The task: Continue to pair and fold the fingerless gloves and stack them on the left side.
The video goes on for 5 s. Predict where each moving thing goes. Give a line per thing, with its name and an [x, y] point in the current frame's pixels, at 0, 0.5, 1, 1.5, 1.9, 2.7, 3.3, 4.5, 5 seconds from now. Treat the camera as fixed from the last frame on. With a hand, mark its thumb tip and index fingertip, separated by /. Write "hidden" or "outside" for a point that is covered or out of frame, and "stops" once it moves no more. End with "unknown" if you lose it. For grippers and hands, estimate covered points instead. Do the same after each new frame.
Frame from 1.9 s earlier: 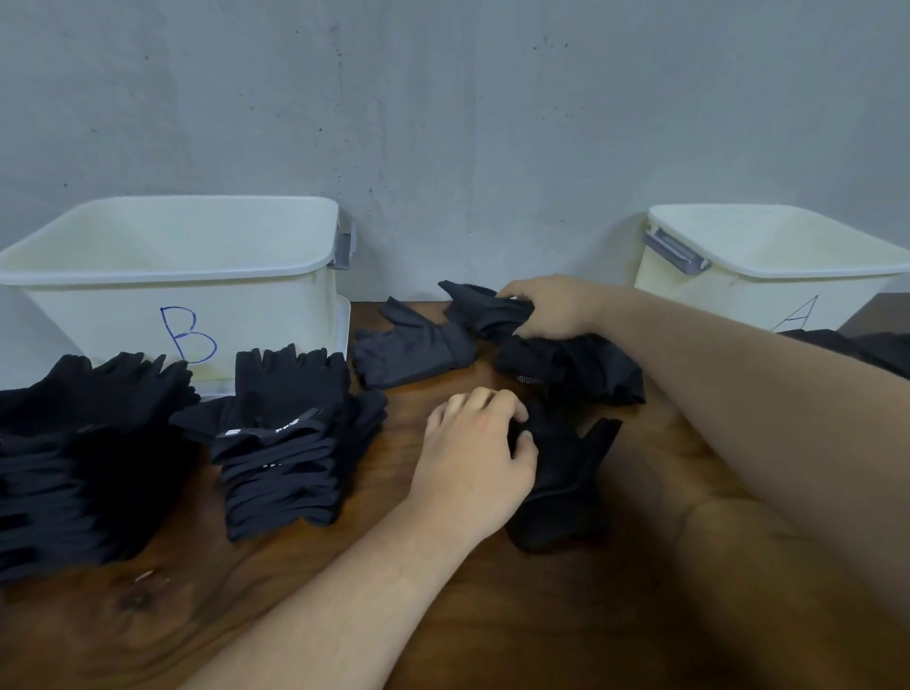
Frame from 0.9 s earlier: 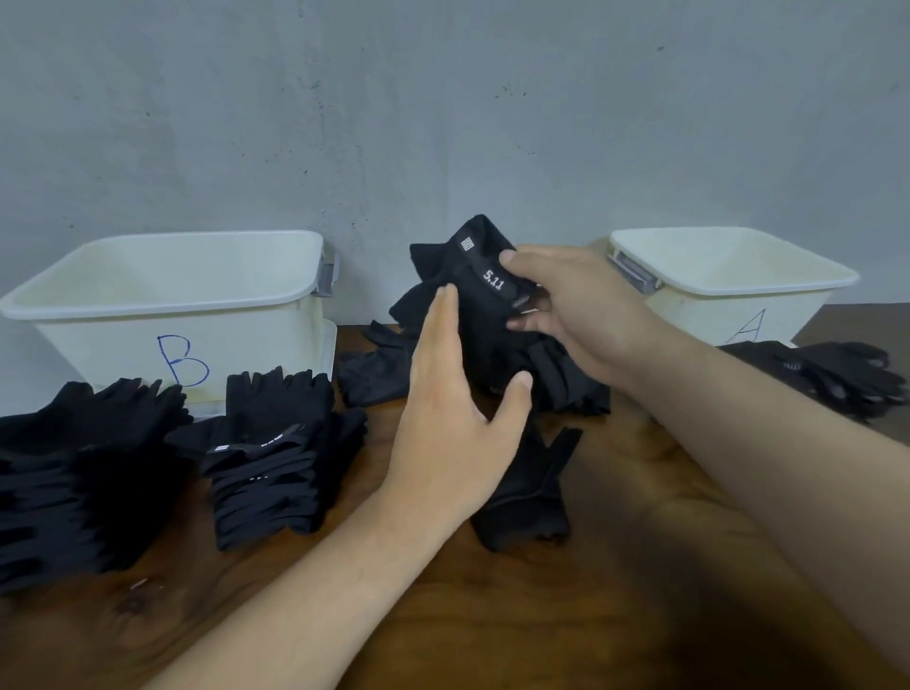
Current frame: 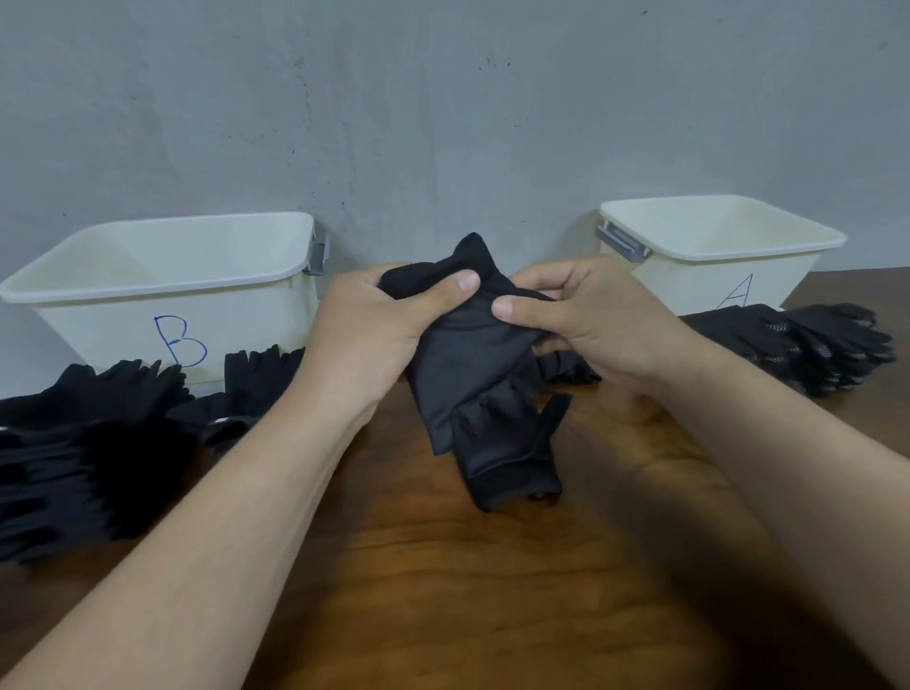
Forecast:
black fingerless glove: [509, 455] [503, 446] [504, 490] [518, 511] [537, 533] stops
black fingerless glove with 5.11 strap: [462, 334] [479, 331] [491, 355] [511, 425] [511, 452] [505, 443] [521, 445] [518, 460] [517, 456]
left hand: [470, 278]/[462, 283] [463, 306]/[475, 291] [482, 341]/[494, 323] [513, 415]/[533, 394] [508, 507]/[530, 472] [510, 508]/[443, 392] [515, 498]/[443, 382] [473, 511]/[493, 444] [505, 516]/[486, 408]
right hand: [500, 306]/[492, 308] [529, 446]/[512, 421] [536, 486]/[512, 471] [540, 483]/[512, 469] [600, 412]/[594, 439] [543, 475]/[519, 461] [570, 431]/[543, 404] [589, 515]/[525, 485] [561, 488]/[522, 462]

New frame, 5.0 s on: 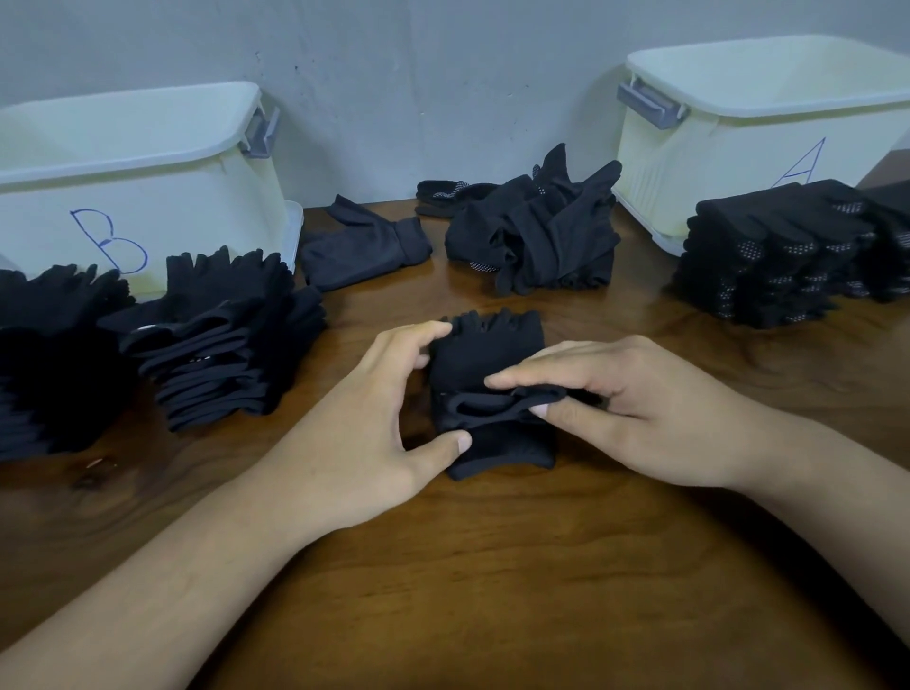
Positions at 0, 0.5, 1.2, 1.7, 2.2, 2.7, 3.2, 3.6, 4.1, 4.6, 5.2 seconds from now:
black fingerless glove: [500, 450] [500, 450] [500, 450] hidden hidden hidden [507, 433] [521, 419] [459, 421] [139, 288] hidden
black fingerless glove with 5.11 strap: [488, 367] [486, 373] [514, 376] [527, 386] [520, 384] [518, 385] [505, 339] [514, 332] [449, 312] [176, 238] [191, 261]
left hand: [472, 433]/[453, 311] [422, 349]/[456, 311] [539, 375]/[541, 311] [520, 395]/[544, 323] [550, 401]/[530, 318] [554, 420]/[517, 312] [510, 342]/[424, 223] [495, 372]/[479, 262] [435, 380]/[403, 205] [95, 244]/[102, 190] [128, 282]/[158, 247]
right hand: [539, 403]/[494, 374] [530, 435]/[484, 404] [577, 383]/[559, 364] [602, 390]/[583, 392] [548, 391]/[576, 379] [525, 353]/[549, 363] [563, 301]/[563, 304] [573, 306]/[579, 301] [504, 337]/[475, 231] [235, 247]/[207, 215] [222, 263]/[216, 254]

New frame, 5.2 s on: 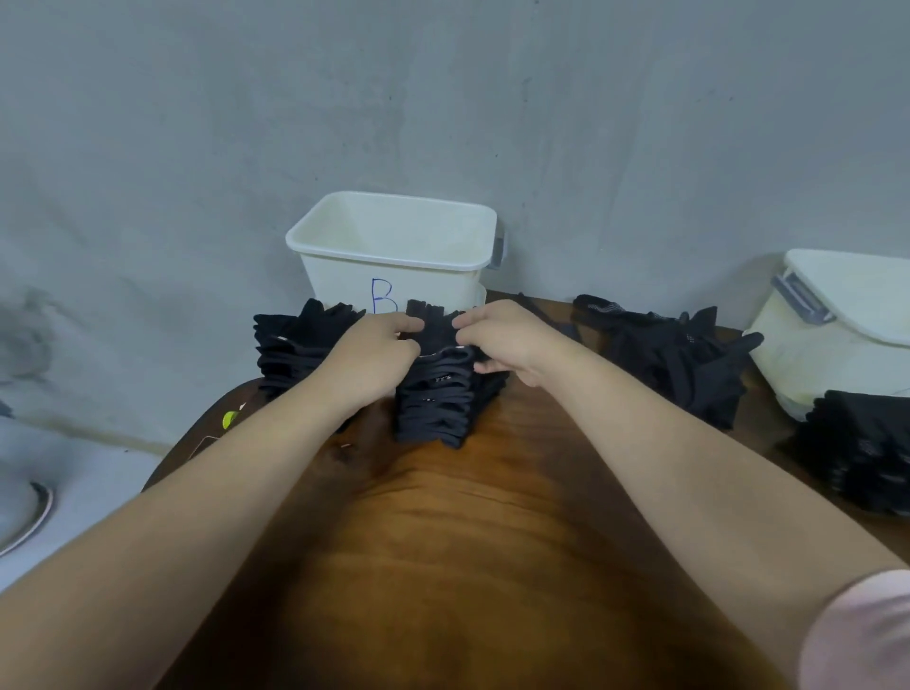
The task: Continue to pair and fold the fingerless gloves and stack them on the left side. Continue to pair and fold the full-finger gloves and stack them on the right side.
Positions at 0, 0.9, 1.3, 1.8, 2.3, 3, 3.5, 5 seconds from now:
black fingerless glove: hidden hidden [673, 369] [677, 403] [643, 419] [604, 469] [597, 477] [599, 491]
black fingerless glove with white logo: hidden hidden hidden hidden [664, 382] [664, 382] [664, 382] [682, 391]
left hand: [412, 342]/[425, 320] [572, 402]/[577, 394] [615, 442]/[619, 426] [634, 411]/[618, 371] [661, 430]/[657, 421] [585, 434]/[558, 469] [569, 426]/[549, 455] [621, 489]/[607, 450]
right hand: [461, 340]/[452, 330] [639, 411]/[640, 380] [691, 422]/[695, 385] [696, 441]/[687, 425] [675, 451]/[669, 390] [683, 428]/[675, 402] [626, 487]/[613, 438] [722, 415]/[719, 386]

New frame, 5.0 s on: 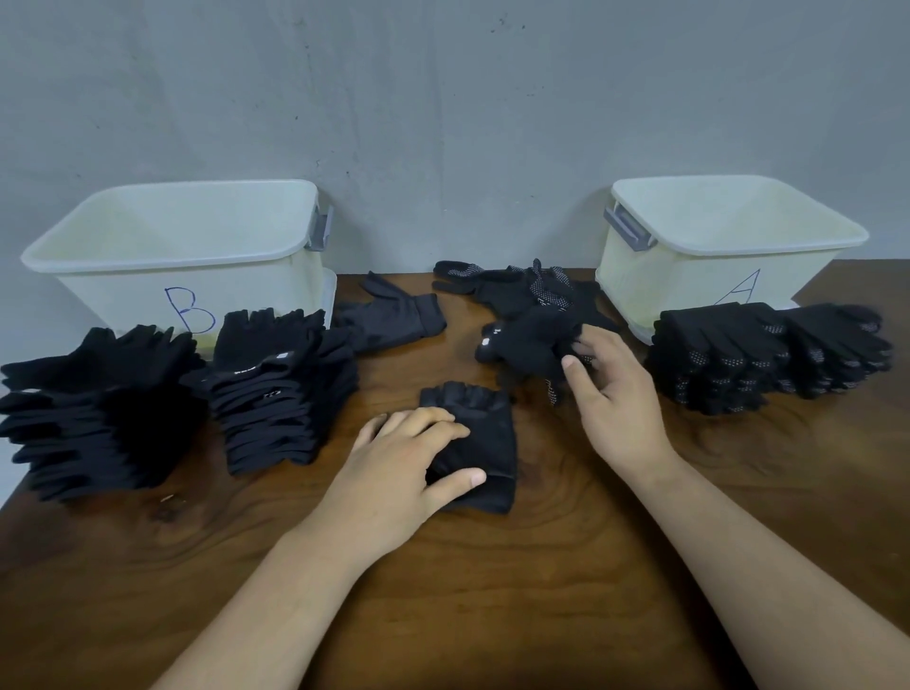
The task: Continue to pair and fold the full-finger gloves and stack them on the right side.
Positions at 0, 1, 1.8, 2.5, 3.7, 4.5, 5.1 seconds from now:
black fingerless glove with 5.11 strap: [388, 319] [388, 319] [452, 281] [483, 387] [472, 471] [476, 475] [489, 485]
black fingerless glove with white logo: [529, 344] hidden [521, 361] stops
left hand: [480, 462]/[471, 422] [467, 447]/[462, 417] [485, 496]/[484, 453] [492, 539]/[480, 457] [397, 466]/[397, 456] [451, 537]/[398, 438] [412, 507]/[412, 439]
right hand: [572, 358]/[567, 330] [436, 297]/[455, 310] [469, 267]/[470, 227] [496, 364]/[482, 343] [502, 539]/[479, 489] [504, 517]/[488, 469] [545, 477]/[531, 456]

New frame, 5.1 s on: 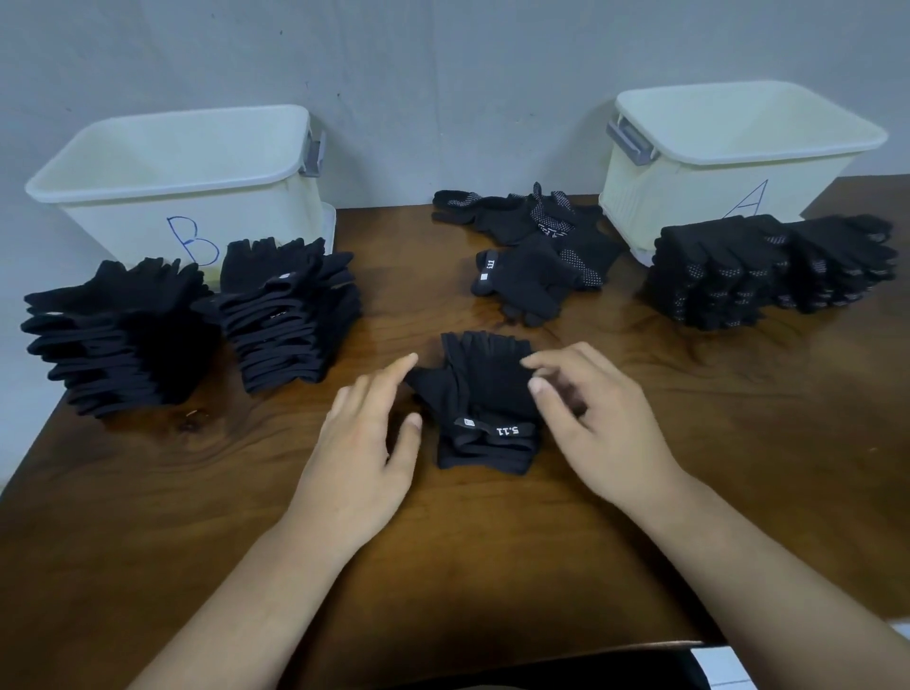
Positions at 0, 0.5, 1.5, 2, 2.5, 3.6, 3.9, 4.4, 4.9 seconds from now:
black fingerless glove: [483, 457] [483, 457] [483, 457] [483, 457] [483, 457] [483, 457] [483, 457] [503, 416] [506, 450]
black fingerless glove with 5.11 strap: [486, 391] [489, 392] [480, 399] [498, 403] [498, 403] [495, 395] [491, 392] [524, 356] [504, 371]
left hand: [415, 412]/[412, 351] [463, 448]/[475, 411] [475, 455]/[468, 432] [481, 401]/[496, 357] [499, 406]/[491, 349] [503, 409]/[477, 339] [496, 403]/[471, 337] [407, 332]/[391, 277] [496, 405]/[492, 324]
right hand: [538, 381]/[526, 364] [526, 388]/[540, 399] [479, 392]/[467, 347] [463, 426]/[463, 346] [525, 394]/[526, 337] [516, 391]/[527, 331] [512, 397]/[494, 346] [534, 390]/[562, 307] [514, 410]/[532, 320]

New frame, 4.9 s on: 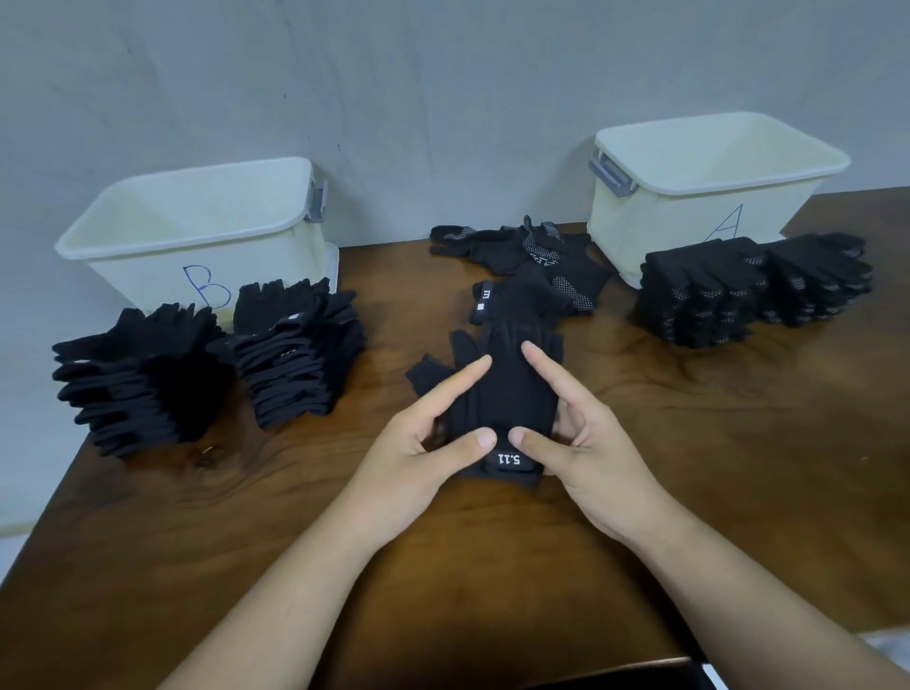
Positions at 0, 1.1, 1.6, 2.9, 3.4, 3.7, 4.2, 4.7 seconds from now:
black fingerless glove: [500, 474] [245, 299] hidden hidden hidden hidden hidden hidden
black fingerless glove with 5.11 strap: [500, 398] [251, 281] [265, 295] [274, 301] stops
black fingerless glove with white logo: [512, 299] [512, 299] [512, 299] [512, 299] [493, 309] [478, 333] [480, 353] [483, 354]
left hand: [494, 431]/[487, 354] [224, 282]/[237, 293] [237, 292]/[237, 271] [475, 339]/[470, 289] [460, 306]/[464, 317] [427, 318]/[430, 315] [445, 336]/[420, 317] [481, 364]/[472, 324]
right hand: [513, 434]/[525, 348] [274, 277]/[268, 288] [272, 283]/[289, 275] [546, 316]/[537, 298] [567, 290]/[544, 280] [557, 320]/[549, 289] [573, 315]/[568, 293] [585, 249]/[568, 241]

